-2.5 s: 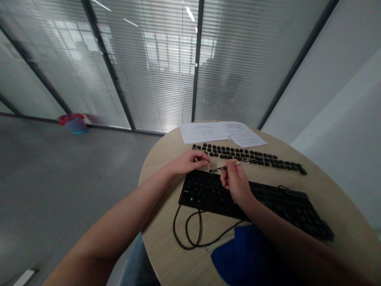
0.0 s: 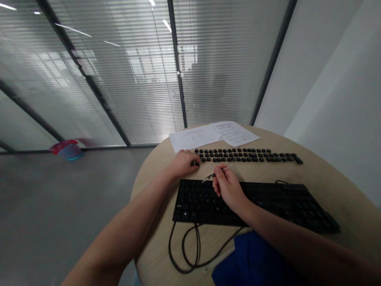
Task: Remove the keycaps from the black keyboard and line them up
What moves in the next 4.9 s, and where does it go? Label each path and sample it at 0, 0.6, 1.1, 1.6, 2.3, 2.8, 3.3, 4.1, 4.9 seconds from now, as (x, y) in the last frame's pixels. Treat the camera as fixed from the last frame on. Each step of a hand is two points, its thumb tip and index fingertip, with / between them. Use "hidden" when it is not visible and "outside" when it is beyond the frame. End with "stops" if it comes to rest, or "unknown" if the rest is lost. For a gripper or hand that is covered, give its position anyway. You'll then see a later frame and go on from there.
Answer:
wire keycap puller: (217, 173) (212, 183) (212, 188) (209, 194) (215, 181) (225, 169) (222, 170) stops
black keycap: hidden hidden hidden hidden (204, 192) (210, 176) (207, 178) (201, 164) (200, 162)
left hand: (196, 166)/(198, 164) (204, 169)/(205, 169) (211, 180)/(207, 184) (209, 180)/(208, 184) (211, 180)/(204, 185) (208, 181)/(212, 175) (208, 182)/(207, 180) (202, 166)/(202, 165) (202, 165)/(202, 164)
right hand: (213, 167)/(215, 175) (207, 177)/(211, 183) (205, 185)/(211, 190) (203, 197)/(206, 200) (215, 173)/(217, 180) (225, 159)/(224, 167) (223, 160)/(222, 169) (223, 160)/(222, 170) (221, 163)/(222, 172)

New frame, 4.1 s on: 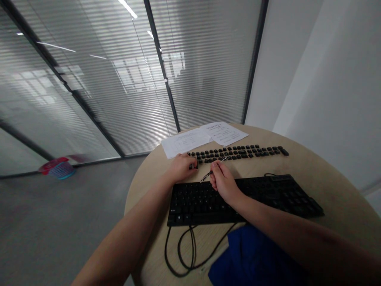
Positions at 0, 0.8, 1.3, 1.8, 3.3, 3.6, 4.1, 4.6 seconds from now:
wire keycap puller: (213, 170) (211, 172) (207, 185) (207, 185) (207, 187) (207, 198) (212, 183) (217, 168)
black keycap: hidden hidden hidden hidden hidden hidden (201, 192) (204, 174)
left hand: (195, 169)/(195, 168) (194, 168)/(195, 167) (203, 184)/(202, 186) (205, 185)/(200, 187) (205, 185)/(201, 187) (205, 185)/(201, 187) (206, 185)/(203, 186) (202, 178)/(207, 173)
right hand: (211, 161)/(212, 171) (209, 164)/(212, 172) (200, 188)/(203, 191) (201, 186)/(206, 191) (201, 190)/(205, 195) (199, 204)/(204, 207) (211, 178)/(214, 185) (216, 160)/(218, 167)

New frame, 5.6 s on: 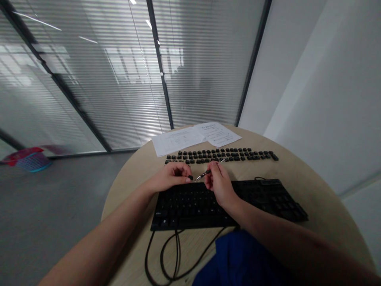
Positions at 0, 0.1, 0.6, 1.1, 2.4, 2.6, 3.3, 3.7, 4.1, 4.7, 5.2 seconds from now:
wire keycap puller: (210, 170) (210, 169) (215, 166) (215, 167) (211, 171) (202, 185) (207, 189) (209, 194) (210, 195) (217, 179) (218, 176)
black keycap: (190, 177) (188, 172) (185, 165) (189, 164) hidden hidden (194, 166) stops
left hand: (191, 181)/(188, 179) (188, 176)/(186, 172) (186, 167)/(184, 168) (191, 168)/(193, 166) (197, 169)/(194, 173) (205, 182)/(205, 181) (209, 186)/(204, 187) (207, 186)/(203, 187) (208, 186)/(203, 187) (204, 177)/(203, 179) (203, 184)/(204, 183)
right hand: (209, 160)/(208, 170) (210, 160)/(209, 170) (215, 158)/(214, 166) (216, 159)/(215, 166) (210, 161)/(210, 170) (194, 178)/(200, 185) (199, 187)/(206, 194) (200, 198)/(204, 203) (201, 201)/(205, 206) (218, 171)/(219, 178) (217, 170)/(217, 177)

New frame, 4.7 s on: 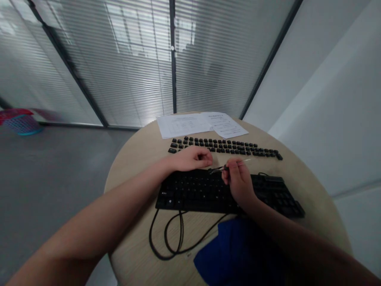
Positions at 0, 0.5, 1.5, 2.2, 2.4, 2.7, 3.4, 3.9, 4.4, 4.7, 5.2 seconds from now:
wire keycap puller: (227, 168) (227, 165) (230, 162) (228, 163) (228, 162) (228, 164) (239, 167) (222, 174) (219, 184) (222, 180) (226, 173)
black keycap: (210, 172) (211, 167) (202, 150) (200, 153) (200, 153) (200, 153) (205, 153) stops
left hand: (211, 164)/(209, 166) (210, 171)/(210, 170) (204, 154)/(204, 153) (203, 157)/(202, 155) (203, 156)/(203, 155) (202, 155)/(203, 154) (201, 158)/(199, 160) (215, 173)/(213, 173) (215, 173)/(212, 175) (214, 173)/(210, 175) (215, 164)/(213, 167)
right hand: (230, 160)/(227, 168) (227, 159)/(225, 167) (232, 156)/(226, 163) (229, 159)/(226, 164) (229, 159)/(226, 165) (228, 159)/(226, 165) (241, 159)/(234, 167) (215, 175)/(218, 181) (210, 187)/(213, 192) (213, 184)/(216, 188) (227, 163)/(226, 172)

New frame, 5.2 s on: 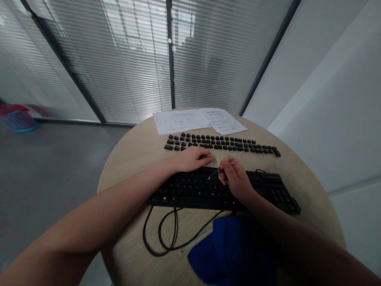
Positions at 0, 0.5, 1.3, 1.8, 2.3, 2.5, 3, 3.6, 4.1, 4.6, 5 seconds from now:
wire keycap puller: (221, 170) (217, 176) (221, 173) (231, 160) (228, 160) (230, 159) (230, 160) (230, 160) (230, 161) (231, 160) (222, 170)
black keycap: hidden hidden (206, 180) (214, 165) (211, 165) (204, 152) (204, 145) (204, 148) (202, 147) (207, 150) (207, 150)
left hand: (211, 161)/(209, 164) (209, 166)/(206, 170) (210, 164)/(208, 167) (212, 170)/(216, 165) (210, 169)/(208, 167) (203, 156)/(200, 154) (202, 149)/(204, 149) (206, 152)/(205, 150) (204, 152)/(204, 150) (202, 154)/(198, 156) (206, 171)/(206, 169)
right hand: (222, 160)/(221, 170) (208, 179)/(211, 185) (222, 165)/(222, 173) (234, 151)/(229, 159) (232, 149)/(226, 160) (235, 148)/(226, 160) (233, 149)/(227, 159) (230, 150)/(226, 159) (232, 150)/(227, 159) (232, 150)/(227, 158) (214, 167)/(217, 172)

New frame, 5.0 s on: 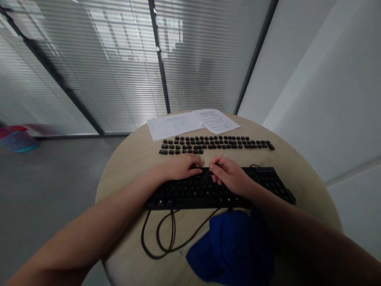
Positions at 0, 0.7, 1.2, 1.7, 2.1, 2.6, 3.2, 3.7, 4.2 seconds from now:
wire keycap puller: (214, 169) (214, 174) (211, 179) (215, 176) (217, 166) (218, 164) (223, 162) (242, 144) (246, 142)
black keycap: hidden hidden hidden hidden (204, 172) (203, 167) (199, 162) (203, 157) (207, 155)
left hand: (201, 171)/(201, 170) (202, 171)/(200, 172) (201, 171)/(201, 171) (201, 172)/(200, 172) (202, 168)/(204, 167) (203, 171)/(205, 169) (197, 165)/(199, 163) (200, 160)/(204, 159) (205, 157)/(205, 156)
right hand: (206, 167)/(210, 171) (205, 180)/(209, 184) (203, 183)/(205, 187) (206, 180)/(209, 184) (216, 160)/(218, 168) (218, 157)/(218, 165) (222, 156)/(222, 162) (244, 140)/(243, 143) (249, 135)/(247, 140)

